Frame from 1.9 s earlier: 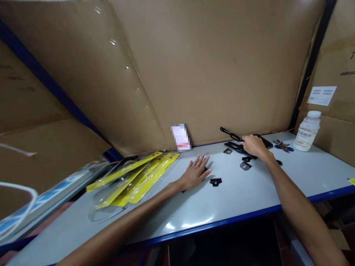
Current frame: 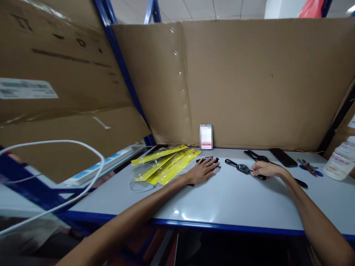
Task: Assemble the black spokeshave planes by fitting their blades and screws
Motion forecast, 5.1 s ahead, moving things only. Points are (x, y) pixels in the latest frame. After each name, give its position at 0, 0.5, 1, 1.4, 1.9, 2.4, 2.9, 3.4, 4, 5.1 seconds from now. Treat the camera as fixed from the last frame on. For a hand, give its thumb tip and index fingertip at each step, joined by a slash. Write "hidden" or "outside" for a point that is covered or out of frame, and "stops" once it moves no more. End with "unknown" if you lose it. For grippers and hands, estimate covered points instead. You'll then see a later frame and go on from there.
black spokeshave body: (243, 168) (241, 170) (241, 170) (241, 170) (240, 171) (240, 173) (239, 173) (238, 179) stops
slotted steel blade: hidden (191, 179) (191, 181) (190, 180) (193, 178) (230, 171) (225, 175) (238, 175) (237, 176) (236, 177)
left hand: (216, 173)/(220, 164) (199, 147)/(203, 146) (195, 174)/(200, 166) (193, 185)/(191, 178) (198, 185)/(202, 180) (231, 171)/(235, 168) (225, 174)/(228, 175) (235, 172)/(235, 173) stops
right hand: (252, 175)/(257, 177) (251, 178)/(255, 173) (249, 178)/(255, 174) (250, 177)/(256, 174) (250, 180)/(255, 175) (250, 181)/(253, 178) (250, 181)/(253, 178) (247, 186)/(251, 182) (247, 186)/(251, 183) (246, 184)/(251, 182)

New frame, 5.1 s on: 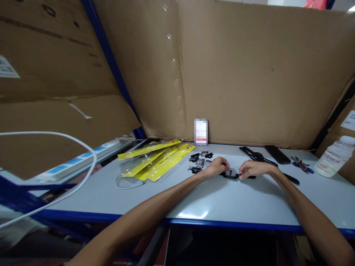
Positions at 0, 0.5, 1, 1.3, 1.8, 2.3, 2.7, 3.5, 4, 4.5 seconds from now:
left hand: (229, 169)/(229, 170) (228, 172)/(227, 172) (228, 171)/(228, 172) (228, 171)/(229, 172) (229, 171)/(230, 171) (229, 170)/(229, 171) (229, 169)/(229, 173) (228, 173)/(228, 174) (226, 162)/(227, 160) (192, 158)/(196, 160)
right hand: (241, 179)/(246, 178) (241, 181)/(246, 179) (232, 174)/(246, 179) (232, 174)/(246, 178) (233, 174)/(244, 177) (237, 180)/(237, 173) (236, 179)/(235, 174) (233, 173)/(235, 176) (234, 167)/(236, 171) (238, 168)/(237, 167)

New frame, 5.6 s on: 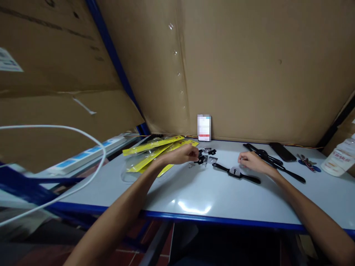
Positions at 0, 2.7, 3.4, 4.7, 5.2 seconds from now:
black spokeshave cap plate: (200, 157) (234, 172) stops
right hand: (240, 162)/(240, 164) (258, 149)/(259, 153) (259, 148)/(260, 151) (249, 162)/(252, 164) (244, 181)/(241, 178)

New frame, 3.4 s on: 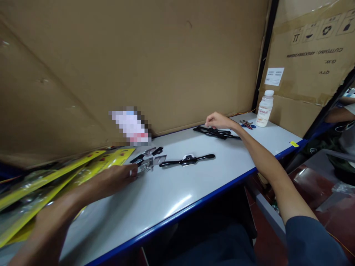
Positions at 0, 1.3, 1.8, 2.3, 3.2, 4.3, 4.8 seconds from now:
black spokeshave body: (188, 161) (188, 161) (186, 162) (179, 167) stops
black spokeshave cap plate: (189, 159) (189, 159) (189, 159) (180, 165) (178, 165) (174, 165) (168, 167)
left hand: (131, 176)/(133, 179) (135, 173)/(138, 173) (168, 163)/(170, 165) (175, 162)/(178, 162) (174, 162)/(179, 162) (173, 159)/(176, 160) (173, 158)/(172, 159)
right hand: (206, 125)/(208, 128) (199, 142)/(204, 142) (200, 162)/(198, 160) (192, 165)/(190, 164) (192, 165)/(191, 164) (190, 166)/(189, 164) (186, 162)/(186, 160)

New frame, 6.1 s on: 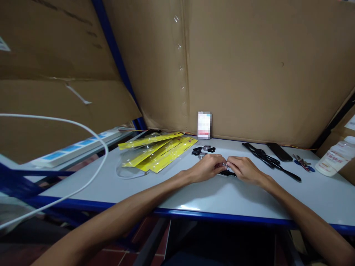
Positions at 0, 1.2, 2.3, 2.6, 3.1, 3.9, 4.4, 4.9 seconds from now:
left hand: (227, 166)/(224, 170) (223, 168)/(225, 170) (223, 168)/(226, 170) (221, 166)/(224, 168) (221, 165)/(224, 168) (221, 166)/(228, 166) (222, 167)/(229, 167) (219, 167)/(226, 169)
right hand: (228, 163)/(232, 170) (233, 177)/(234, 176) stops

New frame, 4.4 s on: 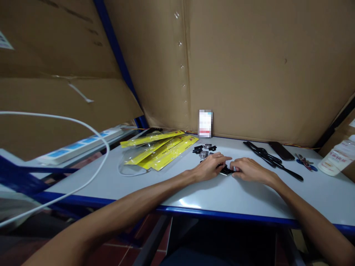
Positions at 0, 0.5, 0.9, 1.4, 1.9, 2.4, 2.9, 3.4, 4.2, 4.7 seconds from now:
left hand: (223, 166)/(230, 166) (220, 166)/(227, 167) (222, 167)/(227, 169) (221, 166)/(226, 168) (223, 166)/(225, 164) (213, 161)/(219, 163) (216, 163)/(222, 162) (213, 163)/(218, 168) stops
right hand: (235, 175)/(233, 174) (234, 175)/(232, 173) (234, 174)/(232, 173) (234, 174)/(232, 173) (234, 174)/(232, 173) (235, 174)/(232, 173) (234, 174)/(232, 172) (235, 174)/(230, 172) (234, 174)/(226, 167) (235, 173)/(226, 166)

